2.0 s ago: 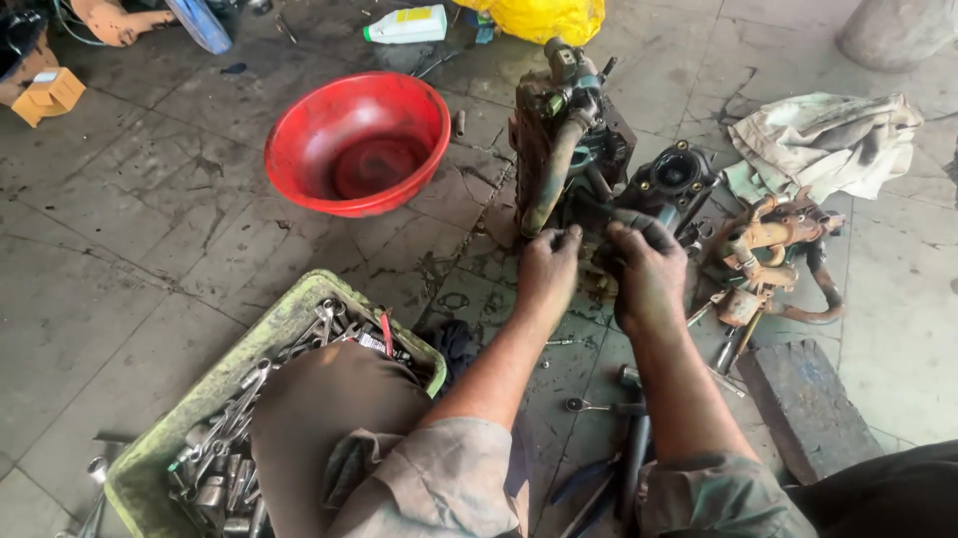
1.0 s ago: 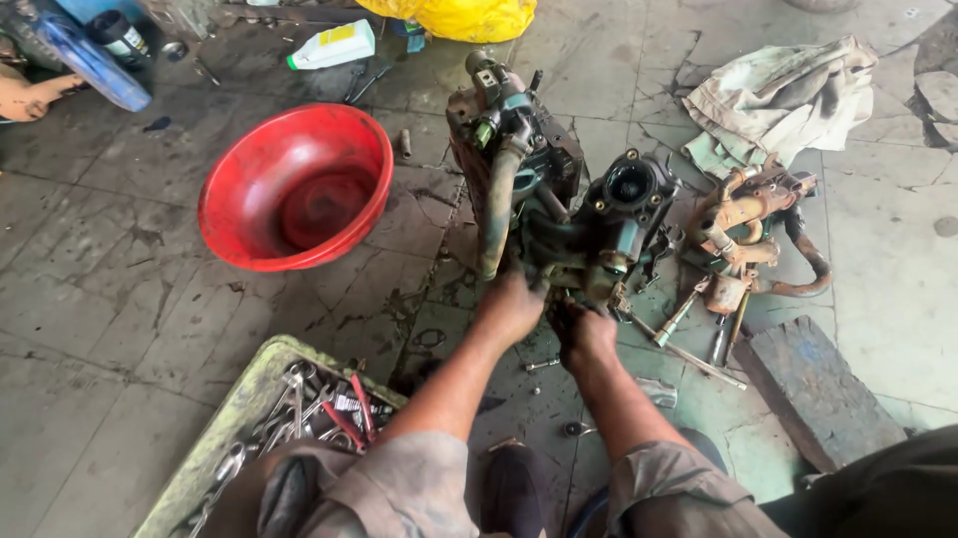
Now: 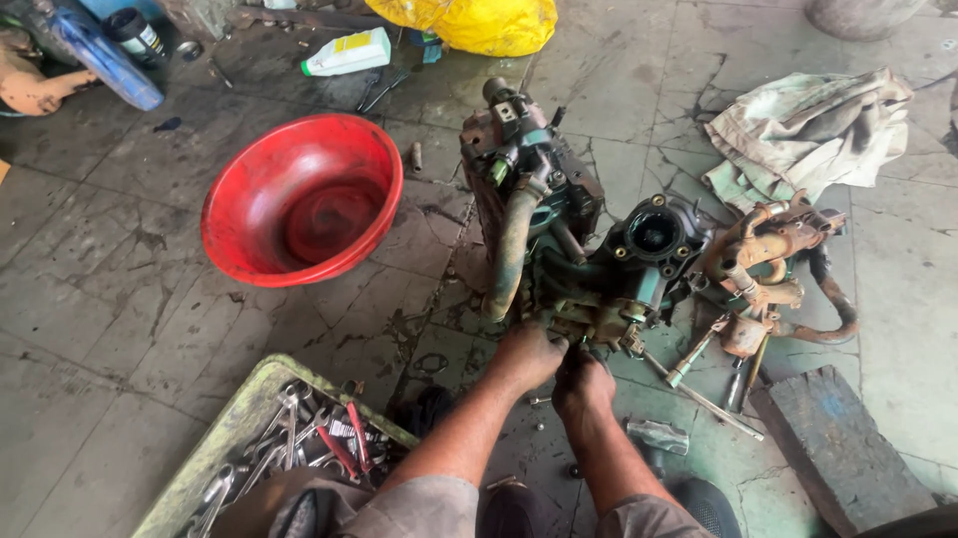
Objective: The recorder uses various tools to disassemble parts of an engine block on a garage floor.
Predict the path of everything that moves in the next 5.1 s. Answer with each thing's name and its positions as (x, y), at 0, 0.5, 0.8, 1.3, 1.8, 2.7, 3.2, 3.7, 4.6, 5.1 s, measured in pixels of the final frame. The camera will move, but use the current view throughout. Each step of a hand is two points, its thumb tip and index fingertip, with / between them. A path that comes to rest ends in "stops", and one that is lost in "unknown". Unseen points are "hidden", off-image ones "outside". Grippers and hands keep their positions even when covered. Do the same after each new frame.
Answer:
left hand: (564, 342)/(551, 325) (562, 351)/(547, 319) (556, 350)/(549, 318) (558, 354)/(554, 312) (556, 358)/(554, 312) (549, 361)/(545, 327) (658, 317)/(645, 301) (568, 238)/(548, 212) (552, 259)/(536, 243) (549, 256)/(536, 242)
right hand: (580, 347)/(584, 342) (581, 345)/(582, 334) (578, 342)/(576, 332) (585, 352)/(594, 348) (582, 348)/(589, 345) (588, 337)/(564, 332) (579, 339)/(556, 327) (580, 342)/(568, 341) stops

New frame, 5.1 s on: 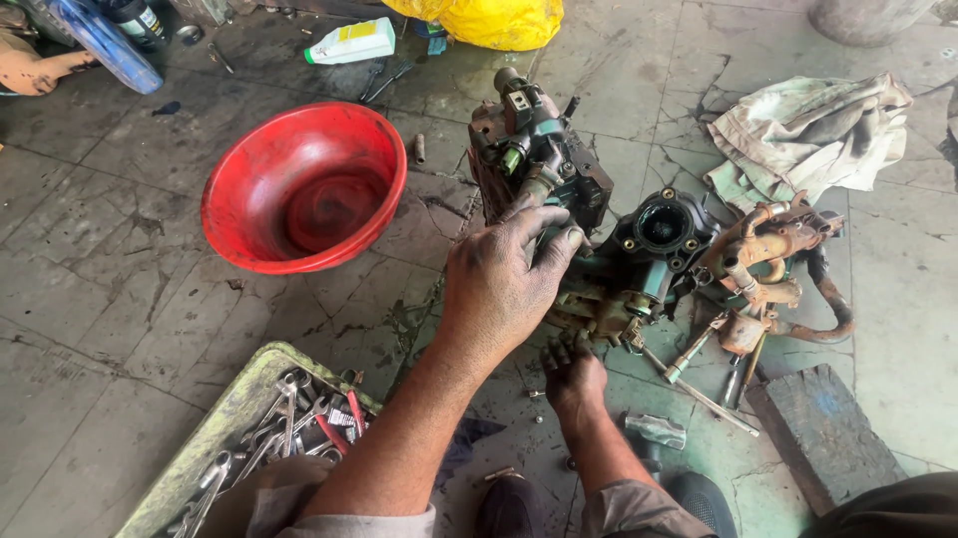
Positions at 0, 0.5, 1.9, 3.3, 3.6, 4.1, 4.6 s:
right hand: (589, 335)/(572, 332) (591, 337)/(575, 335) (593, 339)/(576, 334) (552, 343)/(544, 339) (562, 332)/(555, 324) (564, 318)/(561, 311) (567, 316)/(565, 311)

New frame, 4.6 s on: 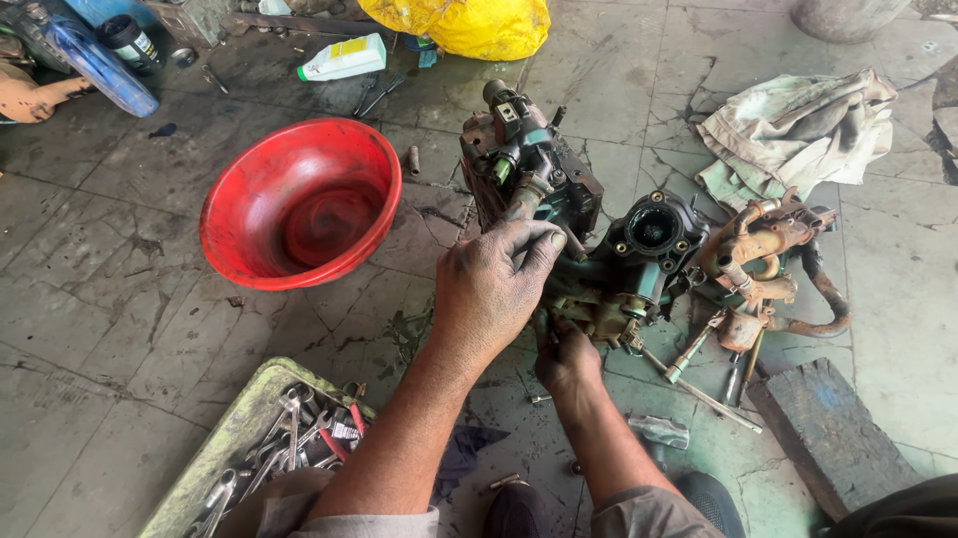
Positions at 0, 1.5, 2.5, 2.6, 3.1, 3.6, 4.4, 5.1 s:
long silver sliding T-handle bar: (705, 396) (705, 396) (705, 396) (705, 396) (705, 396) (705, 396) (705, 396) (651, 392)
left hand: (558, 235)/(551, 235) (562, 232)/(555, 231) (564, 234)/(555, 233) (563, 234)/(554, 233) (556, 231)/(554, 214) (545, 249)/(511, 178) (544, 250)/(508, 182) (611, 409)/(589, 409)
right hand: (561, 318)/(559, 313) (561, 319)/(553, 305) (564, 316)/(553, 300) (561, 317)/(557, 305) (565, 319)/(556, 304) (561, 316)/(547, 297) (609, 354)/(617, 342) (675, 429)/(679, 410)

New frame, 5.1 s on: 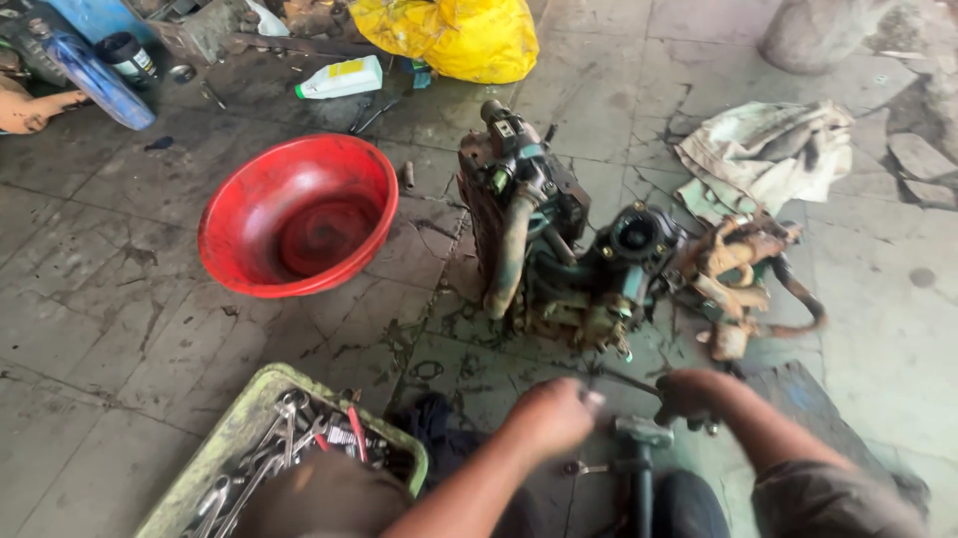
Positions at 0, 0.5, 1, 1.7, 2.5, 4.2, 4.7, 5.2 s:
steel socket extension bar: hidden hidden (569, 528) (381, 341) (365, 313) hidden hidden hidden
long silver sliding T-handle bar: (636, 384) (597, 461) outside (706, 464) stops
left hand: (599, 400)/(578, 402) (522, 404)/(571, 409) (467, 361)/(478, 363) (347, 305)/(359, 326) (319, 300)/(346, 310) outside unknown
right hand: (660, 426)/(664, 410) (618, 440)/(620, 437) (558, 537)/(547, 474) (624, 405)/(624, 383) (624, 368)/(640, 356) unknown

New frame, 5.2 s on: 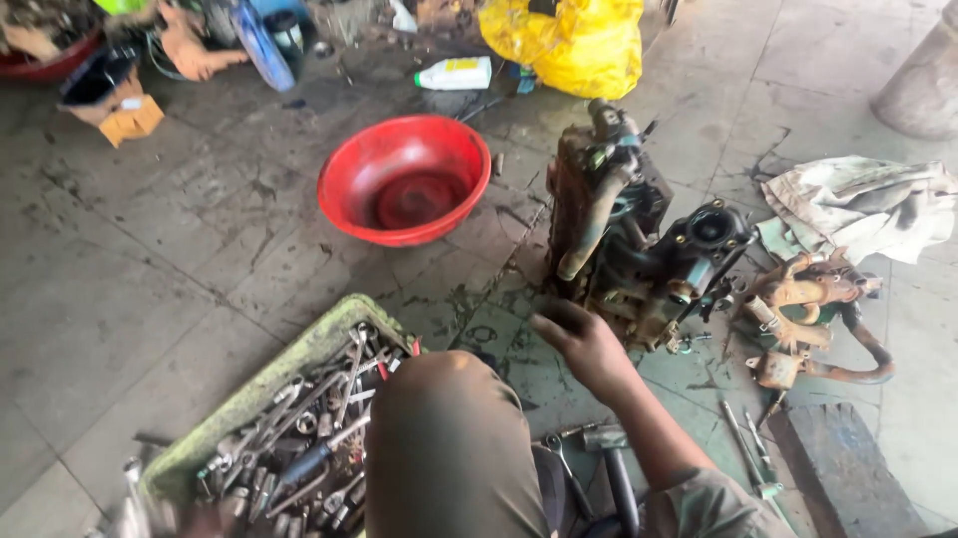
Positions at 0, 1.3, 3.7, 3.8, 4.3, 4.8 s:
pneumatic impact wrench: hidden (780, 355) (719, 419) (726, 431) (781, 471) (780, 460)
steel socket extension bar: hidden (603, 217) (653, 253) (651, 272) (691, 299) (682, 288)
left hand: (173, 463)/(146, 482) (563, 164)/(598, 186) (673, 267)/(682, 298) (671, 283)/(687, 302) (706, 304)/(725, 322) (694, 301)/(714, 316)
right hand: (533, 330)/(538, 312) (695, 386)/(698, 372) (650, 505)/(633, 488) (674, 472)/(652, 460) (727, 468)/(701, 453) (725, 466)/(704, 460)

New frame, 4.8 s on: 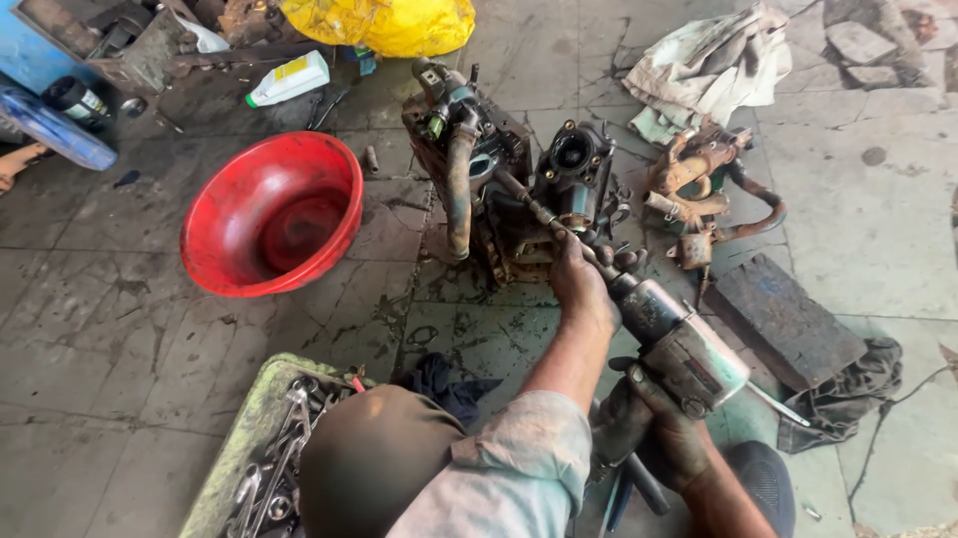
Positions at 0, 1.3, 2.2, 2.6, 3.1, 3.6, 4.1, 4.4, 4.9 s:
pneumatic impact wrench: (678, 348) (675, 345) (671, 342) (676, 340) (676, 341) (677, 332) (680, 329) (680, 329) (700, 359)
steel socket extension bar: (551, 224) (555, 223) (554, 226) (556, 223) (555, 220) (553, 219) (554, 213) (553, 212) (579, 231)
left hand: (568, 231)/(589, 238) (603, 226)/(602, 240) (605, 234)/(605, 241) (608, 236)/(606, 239) (606, 228)/(603, 238) (605, 227)/(602, 236) (606, 224)/(602, 231) (605, 220)/(601, 226) (632, 241)/(630, 257)
right hand: (635, 373)/(620, 374) (633, 369)/(617, 365) (628, 368)/(618, 375) (630, 369)/(627, 377) (633, 367)/(626, 369) (634, 360)/(630, 365) (633, 359)/(631, 360) (634, 355)/(633, 361) (658, 386)/(646, 384)

